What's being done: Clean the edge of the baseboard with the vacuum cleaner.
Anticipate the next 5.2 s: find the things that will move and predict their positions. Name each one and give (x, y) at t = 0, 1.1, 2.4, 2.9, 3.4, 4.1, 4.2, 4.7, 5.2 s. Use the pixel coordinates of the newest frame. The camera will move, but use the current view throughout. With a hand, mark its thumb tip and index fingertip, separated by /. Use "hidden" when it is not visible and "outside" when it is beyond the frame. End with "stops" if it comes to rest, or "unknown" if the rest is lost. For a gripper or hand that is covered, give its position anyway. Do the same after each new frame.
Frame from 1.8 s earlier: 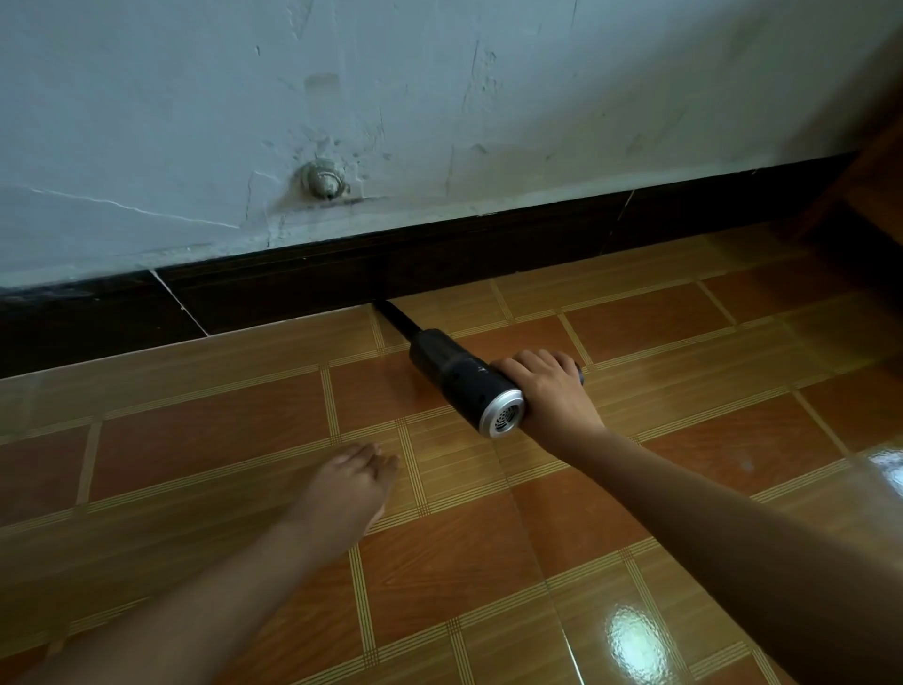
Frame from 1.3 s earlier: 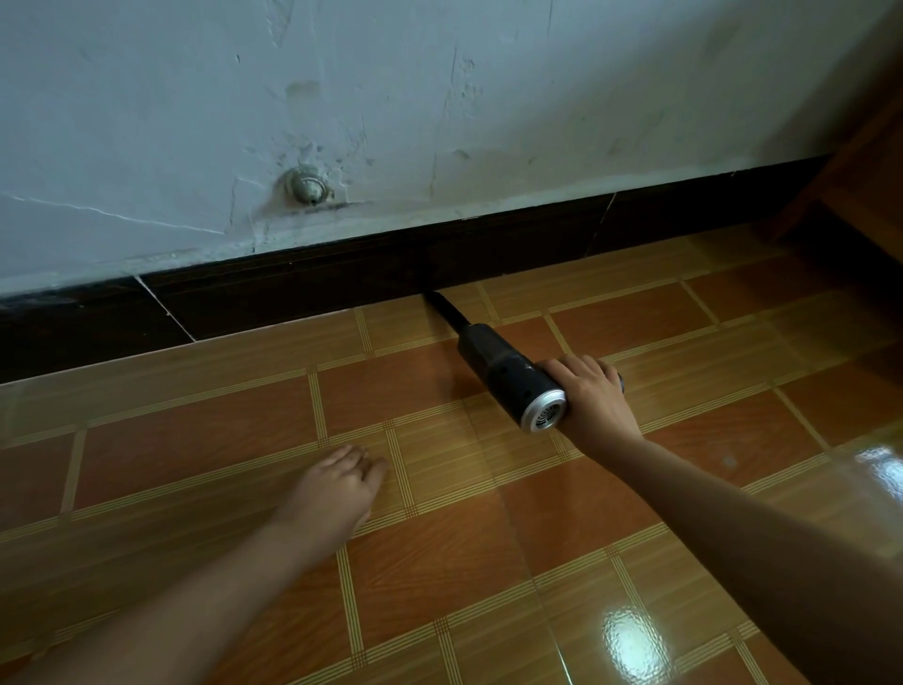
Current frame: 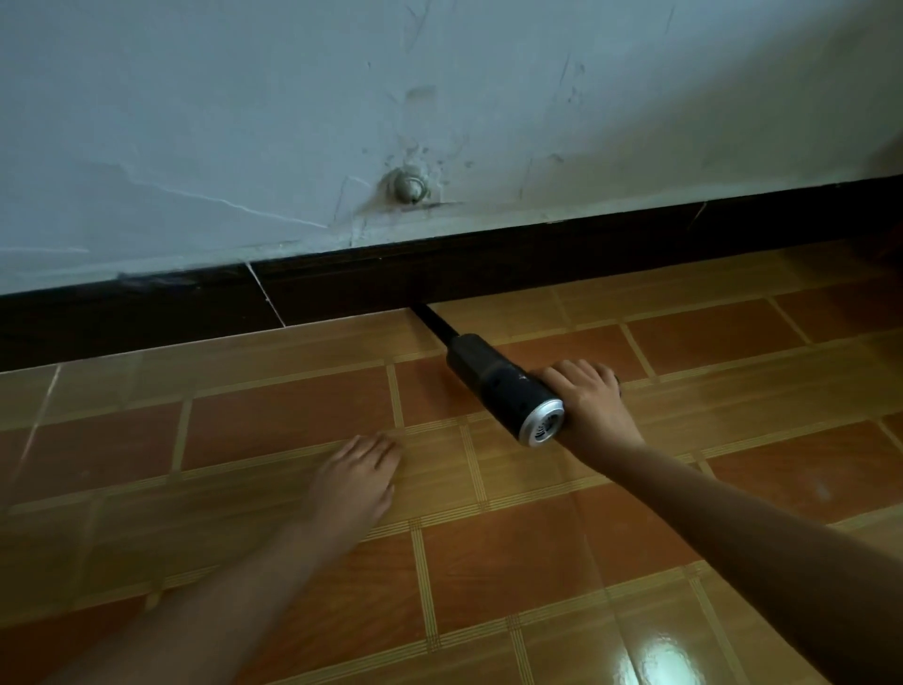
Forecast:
black handheld vacuum cleaner: (498, 383) (510, 383) (537, 322) (540, 315) (537, 304) (527, 290) (525, 296) (549, 271) (545, 272)
left hand: (386, 513)/(397, 463) (357, 546)/(369, 493) (391, 474)/(394, 421) (392, 474)/(396, 421) (396, 473)/(401, 419) (397, 474)/(402, 422) (393, 487)/(396, 435) (377, 529)/(381, 471) (380, 530)/(384, 472)
right hand: (542, 419)/(534, 381) (554, 425)/(544, 386) (581, 327)/(555, 385) (577, 328)/(557, 383) (556, 338)/(549, 370) (626, 279)/(543, 348) (628, 280)/(546, 355) (595, 290)/(562, 343) (607, 280)/(528, 324)

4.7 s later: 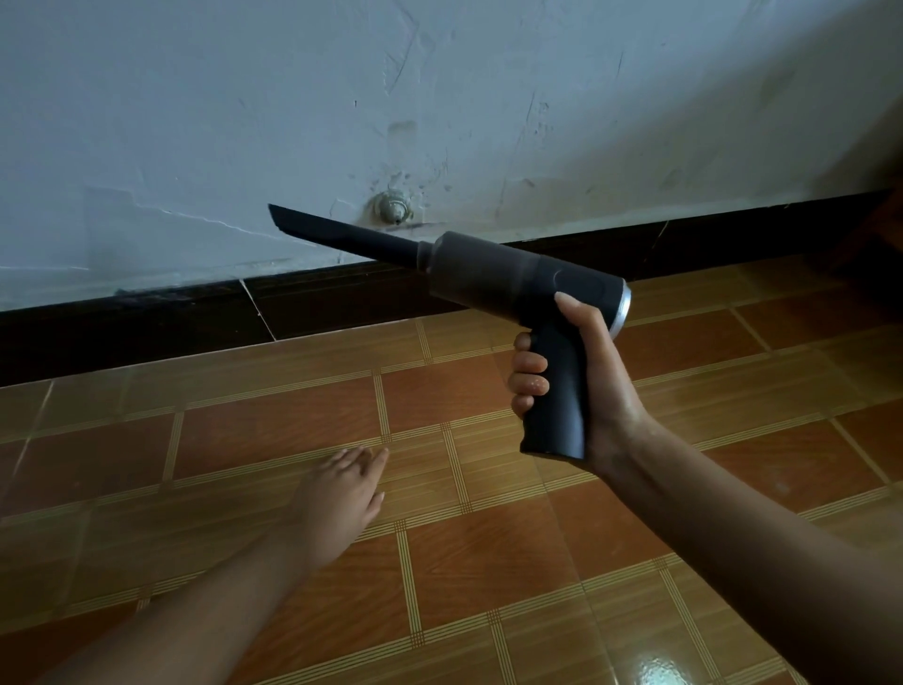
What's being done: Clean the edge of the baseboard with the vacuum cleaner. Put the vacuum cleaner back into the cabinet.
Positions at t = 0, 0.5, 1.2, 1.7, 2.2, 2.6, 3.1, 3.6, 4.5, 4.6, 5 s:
black handheld vacuum cleaner: (514, 281) (511, 282) (546, 248) hidden hidden hidden hidden hidden hidden hidden hidden
left hand: (365, 532)/(369, 476) (368, 533)/(372, 477) (418, 412)/(417, 356) outside unknown
right hand: (553, 297)/(528, 344) (565, 288)/(498, 328) (604, 248)/(531, 293) unknown

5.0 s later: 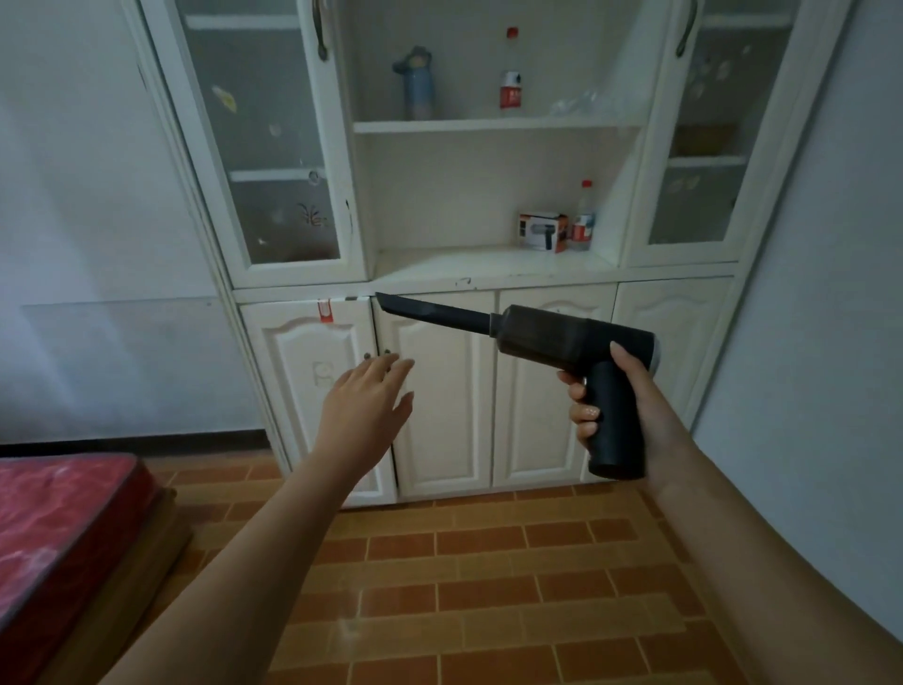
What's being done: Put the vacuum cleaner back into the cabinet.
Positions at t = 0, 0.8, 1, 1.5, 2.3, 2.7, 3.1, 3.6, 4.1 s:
black handheld vacuum cleaner: (567, 342) (578, 227) (567, 211) (541, 158) (534, 83) (520, 77) (510, 91) (506, 104) (507, 110)
left hand: (408, 398)/(406, 361) (485, 279)/(481, 255) (476, 264)/(474, 238) (462, 204)/(462, 181) (474, 116)/(472, 93) (478, 87)/(473, 67) (469, 106)/(471, 93) (472, 110)/(471, 110) (474, 103)/(470, 108)
right hand: (604, 349)/(558, 374) (599, 228)/(570, 249) (587, 211)/(564, 228) (554, 160)/(538, 174) (547, 78)/(534, 94) (533, 66)/(531, 81) (522, 79)/(525, 91) (520, 87)/(526, 101) (523, 96)/(530, 106)

